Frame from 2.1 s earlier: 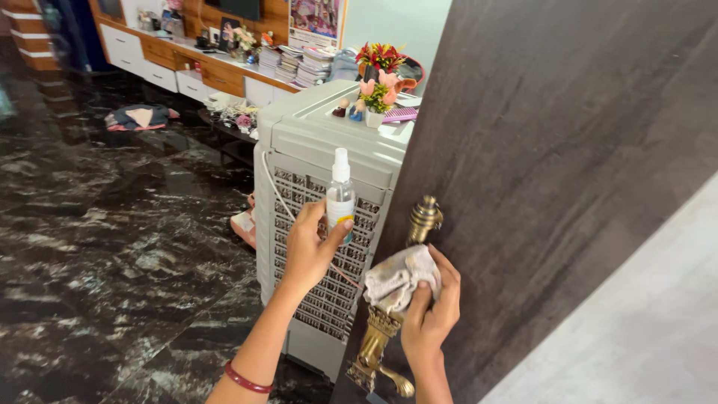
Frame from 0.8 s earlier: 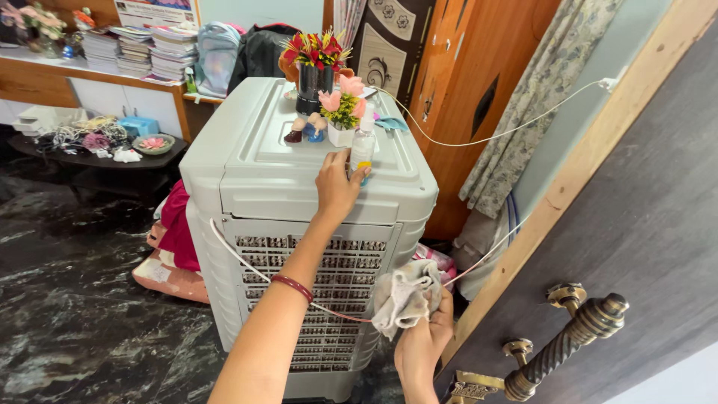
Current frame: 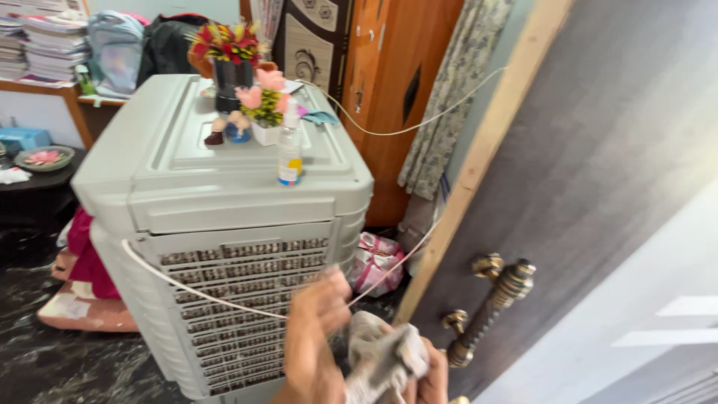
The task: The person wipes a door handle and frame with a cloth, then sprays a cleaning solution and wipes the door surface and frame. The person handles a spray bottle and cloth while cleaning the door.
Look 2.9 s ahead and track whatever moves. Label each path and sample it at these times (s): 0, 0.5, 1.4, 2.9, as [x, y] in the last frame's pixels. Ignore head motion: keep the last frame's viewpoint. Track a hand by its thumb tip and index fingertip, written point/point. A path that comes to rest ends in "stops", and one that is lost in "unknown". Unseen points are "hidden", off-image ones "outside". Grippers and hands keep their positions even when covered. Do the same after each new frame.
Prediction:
grey-white cleaning cloth: [384, 359] outside outside outside
left hand: [344, 326]/[341, 307] outside outside outside
right hand: [403, 353]/[408, 334] outside outside outside

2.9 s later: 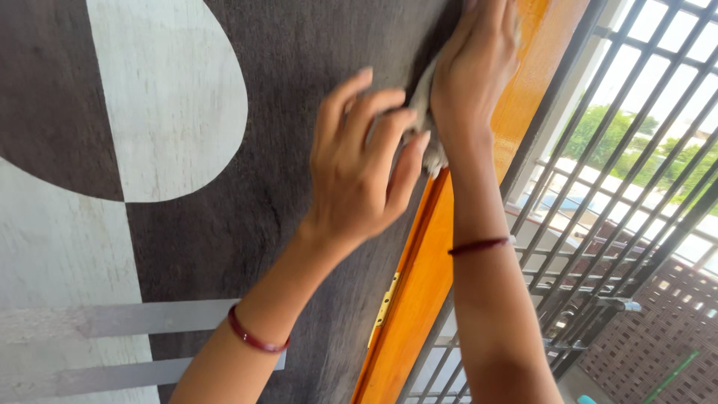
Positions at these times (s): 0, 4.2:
grey-white cleaning cloth: [426, 112] [539, 74]
left hand: [420, 137]/[409, 116] [475, 45]/outside
right hand: [478, 7]/outside [495, 19]/outside

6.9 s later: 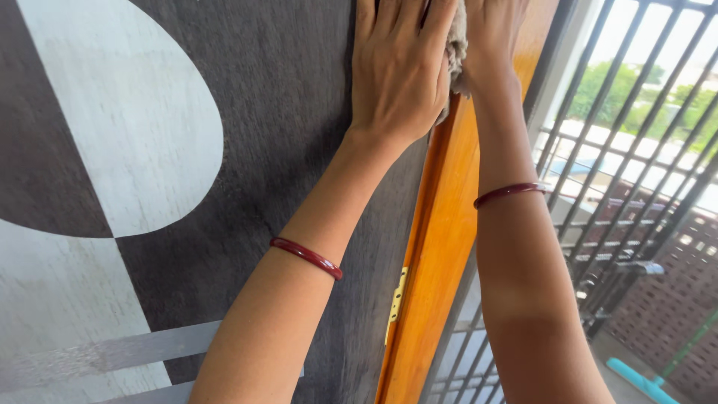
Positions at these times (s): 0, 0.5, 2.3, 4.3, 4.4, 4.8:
grey-white cleaning cloth: [457, 50] [456, 83] [447, 60] hidden hidden [491, 66]
left hand: [439, 34]/outside [435, 65]/[441, 0] [426, 110]/[430, 57] [421, 107]/[423, 56] [417, 111]/[421, 56] [413, 112]/[420, 60]
right hand: outside/[467, 6] [432, 26]/outside outside unknown

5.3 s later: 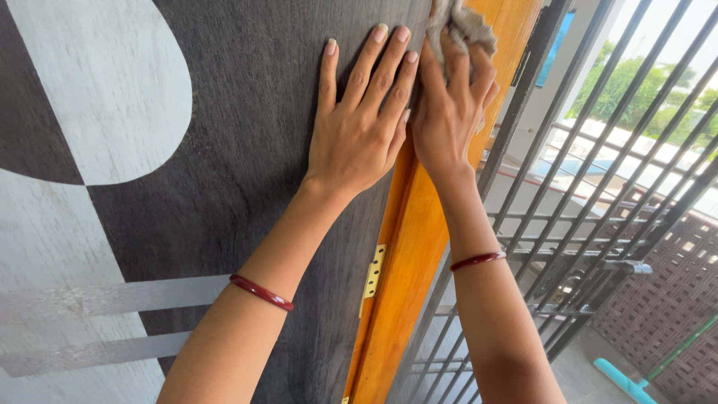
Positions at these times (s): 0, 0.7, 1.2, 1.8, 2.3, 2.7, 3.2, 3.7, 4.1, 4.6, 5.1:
grey-white cleaning cloth: [462, 31] [493, 43] [385, 13] [442, 40] [411, 206] [457, 41] [456, 29] [441, 73] [428, 144] [401, 245] [471, 98]
left hand: [406, 107]/[411, 53] [399, 102]/[399, 52] [382, 94]/[377, 42] [371, 94]/[370, 35] [369, 92]/[372, 37] [367, 96]/[373, 45] [380, 108]/[381, 58] [376, 115]/[380, 63] [380, 111]/[390, 58] [384, 114]/[393, 64] [403, 145]/[404, 98]
right hand: [422, 72]/[423, 40] outside outside [409, 50]/[430, 15] [402, 163]/[394, 150] [467, 2]/outside [427, 70]/[430, 21] [414, 134]/[412, 91] [405, 207]/[400, 162] [411, 274]/[395, 251] [446, 93]/[492, 51]

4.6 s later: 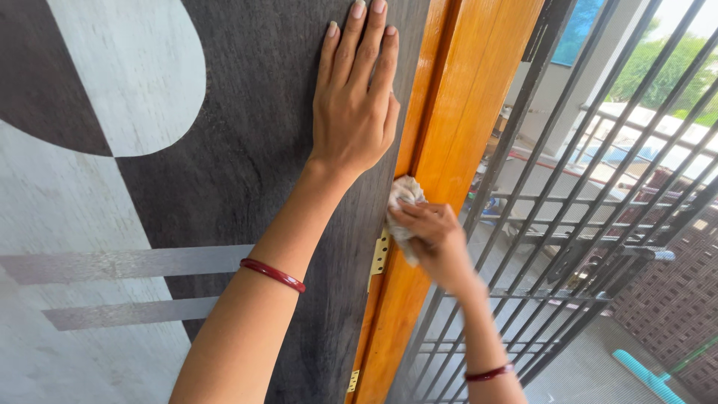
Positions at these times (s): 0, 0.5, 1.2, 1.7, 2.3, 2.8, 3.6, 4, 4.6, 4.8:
grey-white cleaning cloth: [405, 211] [469, 64] [453, 108] [438, 173] [434, 242] [471, 53] [425, 176] [410, 251] [454, 183] [439, 198]
left hand: [384, 78]/[391, 28] [403, 108]/[402, 61] [403, 111]/[399, 62] [403, 106]/[404, 56] [397, 112]/[404, 67] [387, 109]/[407, 71] [391, 105]/[413, 65] [388, 109]/[410, 69] [416, 136]/[418, 92] [415, 140]/[419, 96]
right hand: [415, 239]/[399, 216] [445, 60]/[489, 14] [421, 115]/[479, 87] [404, 182]/[466, 159] [441, 242]/[438, 205] [437, 101]/[462, 35] [402, 217]/[418, 172] [410, 269]/[404, 236] [405, 180]/[416, 139] [404, 220]/[405, 173]

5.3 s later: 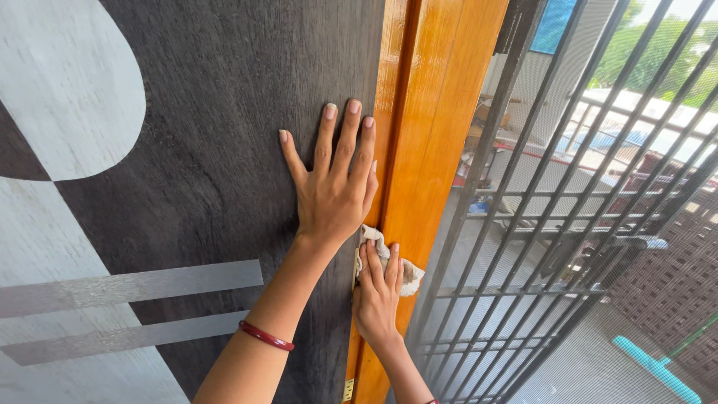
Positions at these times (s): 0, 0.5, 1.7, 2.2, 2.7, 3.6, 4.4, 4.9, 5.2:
grey-white cleaning cloth: [385, 260] [383, 298] [426, 206] [414, 245] [410, 271] [401, 264] [398, 261] [383, 291] [371, 311]
right hand: [368, 286]/[364, 248] [367, 320]/[361, 291] [392, 224]/[423, 194] [385, 264]/[409, 238] [383, 288]/[403, 266] [407, 272]/[424, 245] [382, 282]/[383, 257] [376, 309]/[372, 292] [377, 334]/[368, 311]

